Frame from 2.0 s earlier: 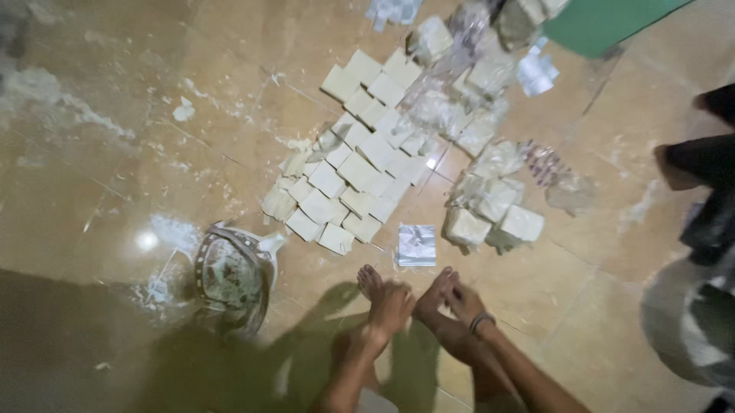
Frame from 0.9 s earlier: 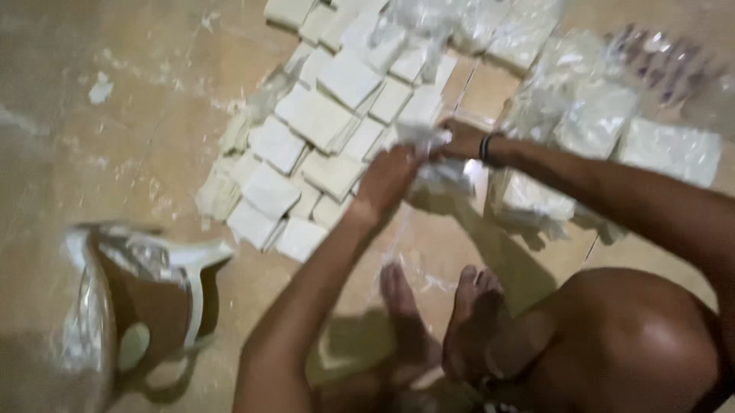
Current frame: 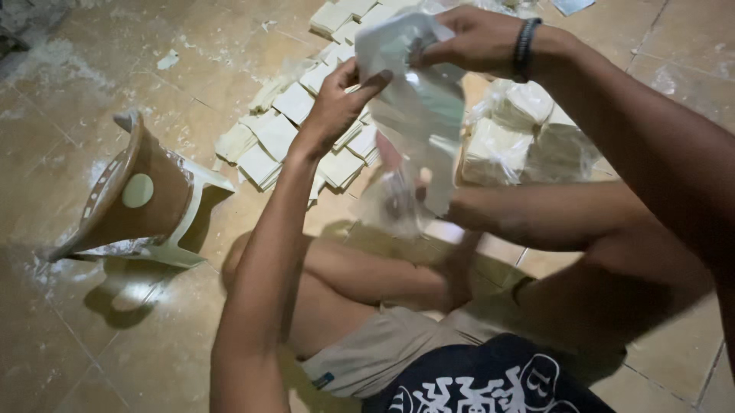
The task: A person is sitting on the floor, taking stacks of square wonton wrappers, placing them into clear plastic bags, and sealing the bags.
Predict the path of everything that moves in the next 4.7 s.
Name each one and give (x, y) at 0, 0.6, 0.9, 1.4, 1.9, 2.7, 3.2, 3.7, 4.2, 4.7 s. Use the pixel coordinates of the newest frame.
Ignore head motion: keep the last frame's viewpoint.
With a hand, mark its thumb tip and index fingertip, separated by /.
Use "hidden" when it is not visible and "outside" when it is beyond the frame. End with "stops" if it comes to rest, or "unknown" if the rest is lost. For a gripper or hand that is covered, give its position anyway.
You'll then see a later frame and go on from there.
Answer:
pile of empty clear plastic bags: (413, 98) (409, 165) (413, 167) (415, 165) (406, 165) (390, 134) stops
single clear plastic bag: (388, 204) (378, 233) (378, 233) (371, 223) (335, 103) (383, 192) (387, 168) (388, 179) (377, 182) (371, 181)
left hand: (389, 81)/(389, 66) (329, 171)/(325, 166) (330, 177)/(326, 167) (321, 155)/(315, 153) (325, 100)/(320, 101) (384, 147)/(375, 154) (368, 137)/(359, 133) (369, 134)/(376, 138) (374, 137)/(369, 153) (365, 132)/(368, 157)
right hand: (416, 68)/(411, 74) (420, 162)/(421, 159) (419, 167)/(417, 161) (420, 161)/(420, 158) (418, 158)/(425, 152) (379, 178)/(387, 171) (401, 148)/(400, 152) (401, 150)/(399, 157) (377, 156)/(377, 151) (371, 155)/(372, 142)

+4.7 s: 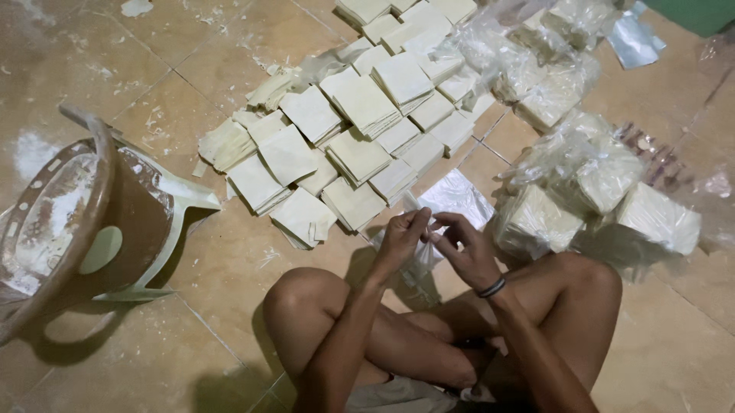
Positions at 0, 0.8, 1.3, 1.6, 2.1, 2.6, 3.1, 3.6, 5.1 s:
single clear plastic bag: (418, 258) (421, 244) (435, 221) (446, 217) (424, 225) (404, 183) (381, 178) (373, 178) (392, 234)
stack of square wonton wrappers: (364, 104) (364, 104) (364, 104) (364, 104) (364, 104) (364, 104) (364, 104) (364, 104) (442, 189)
left hand: (433, 214)/(431, 243) (424, 216)/(417, 238) (437, 243)/(430, 209) (413, 232)/(427, 218) (406, 215)/(410, 204) (373, 162)/(382, 167) (354, 156)/(355, 160) (347, 141)/(346, 137) (456, 189)/(426, 176)
right hand: (433, 241)/(437, 224) (459, 224)/(455, 225) (473, 212)/(471, 214) (485, 191)/(485, 192) (441, 225)/(450, 223) (420, 207)/(419, 201) (420, 142)/(418, 140) (388, 139)/(398, 134) (446, 193)/(432, 194)

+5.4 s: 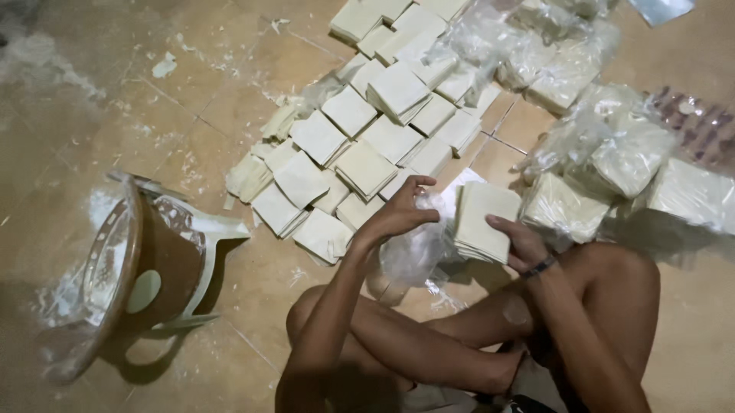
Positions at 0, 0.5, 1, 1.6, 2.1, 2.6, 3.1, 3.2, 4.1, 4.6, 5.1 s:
single clear plastic bag: (416, 247) (449, 220) (439, 218) (435, 240) (450, 260) (454, 266) (459, 263) (454, 242) (483, 213) (472, 233) (443, 241)
stack of square wonton wrappers: (486, 221) (478, 254) (487, 226) (490, 226) (474, 233) (478, 238) (478, 239) (485, 242) (483, 228) (463, 224) (443, 222)
left hand: (447, 224)/(430, 190) (451, 236)/(464, 218) (466, 263)/(449, 236) (487, 283)/(475, 275) (451, 233)/(441, 202) (453, 212)/(454, 212) (467, 224)/(467, 222) (490, 235)/(488, 234) (483, 277)/(468, 266) (497, 298)/(493, 299) (474, 313)/(465, 300)
right hand: (485, 218)/(477, 222) (475, 246)/(458, 251) (489, 224)/(474, 221) (490, 223)/(483, 217) (466, 259)/(480, 222) (468, 263)/(480, 226) (476, 264)/(482, 225) (477, 261)/(484, 225) (520, 227)/(510, 214) (511, 220)/(482, 205) (433, 257)/(441, 219)

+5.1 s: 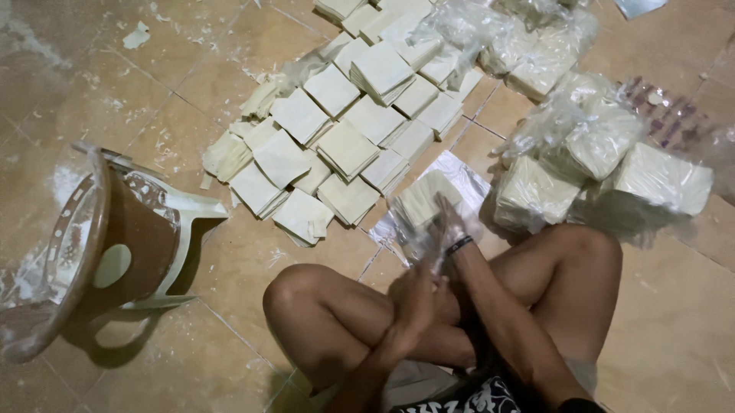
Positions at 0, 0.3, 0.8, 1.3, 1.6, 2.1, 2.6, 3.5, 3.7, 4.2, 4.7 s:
left hand: (453, 284)/(445, 272) (426, 275)/(417, 277) (407, 275)/(402, 286) (436, 247)/(435, 235) (429, 212)/(436, 203) (433, 222)/(446, 214) (434, 208)/(435, 196) (433, 222)/(439, 224) (436, 215)/(438, 223) (438, 229)/(444, 237) (429, 228)/(430, 229)
right hand: (415, 236)/(424, 199) (457, 248)/(462, 231) (470, 253)/(481, 263) (435, 240)/(429, 242) (436, 241)/(437, 243) (453, 216)/(445, 209) (440, 219)/(435, 209) (438, 216)/(440, 216) (440, 229)/(441, 226) (435, 231)/(444, 218) (434, 225)/(439, 220)

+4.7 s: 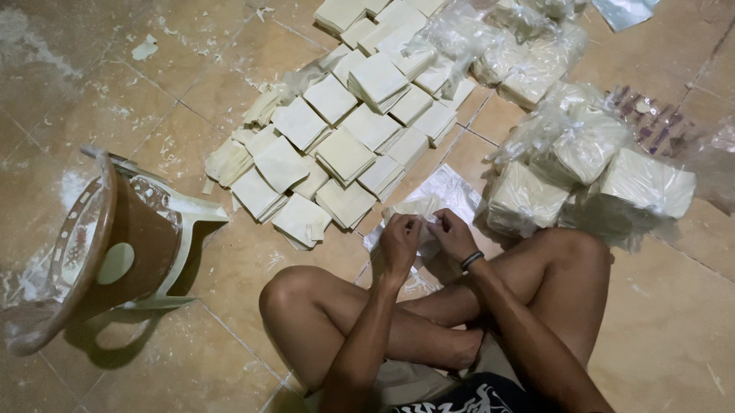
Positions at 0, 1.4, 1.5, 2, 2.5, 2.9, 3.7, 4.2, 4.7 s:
right hand: (428, 228)/(433, 223) (415, 219)/(419, 225) (415, 217)/(420, 218) (429, 226)/(430, 223) (431, 230)/(430, 224) (433, 227)/(432, 225) (433, 244)/(434, 240) (431, 235)/(433, 234) (429, 239)/(432, 237)

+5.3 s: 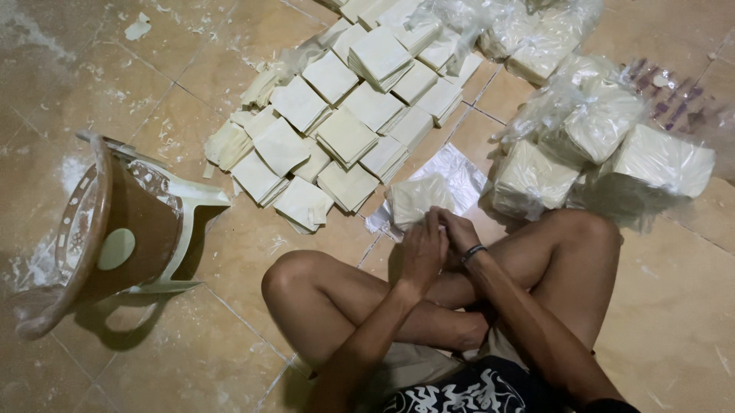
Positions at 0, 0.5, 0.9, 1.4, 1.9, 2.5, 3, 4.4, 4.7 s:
left hand: (446, 236)/(436, 215) (435, 234)/(429, 222) (432, 232)/(430, 229) (433, 227)/(429, 230) (425, 223)/(423, 223) (416, 214)/(422, 214) (423, 225)/(425, 223) (427, 213)/(428, 224) (423, 211)/(425, 222)
right hand: (432, 213)/(429, 222) (432, 222)/(433, 227) (435, 225)/(435, 221) (434, 221)/(435, 218) (437, 223)/(434, 220) (448, 216)/(443, 211) (447, 206)/(447, 199) (431, 219)/(430, 211) (431, 210)/(430, 209)

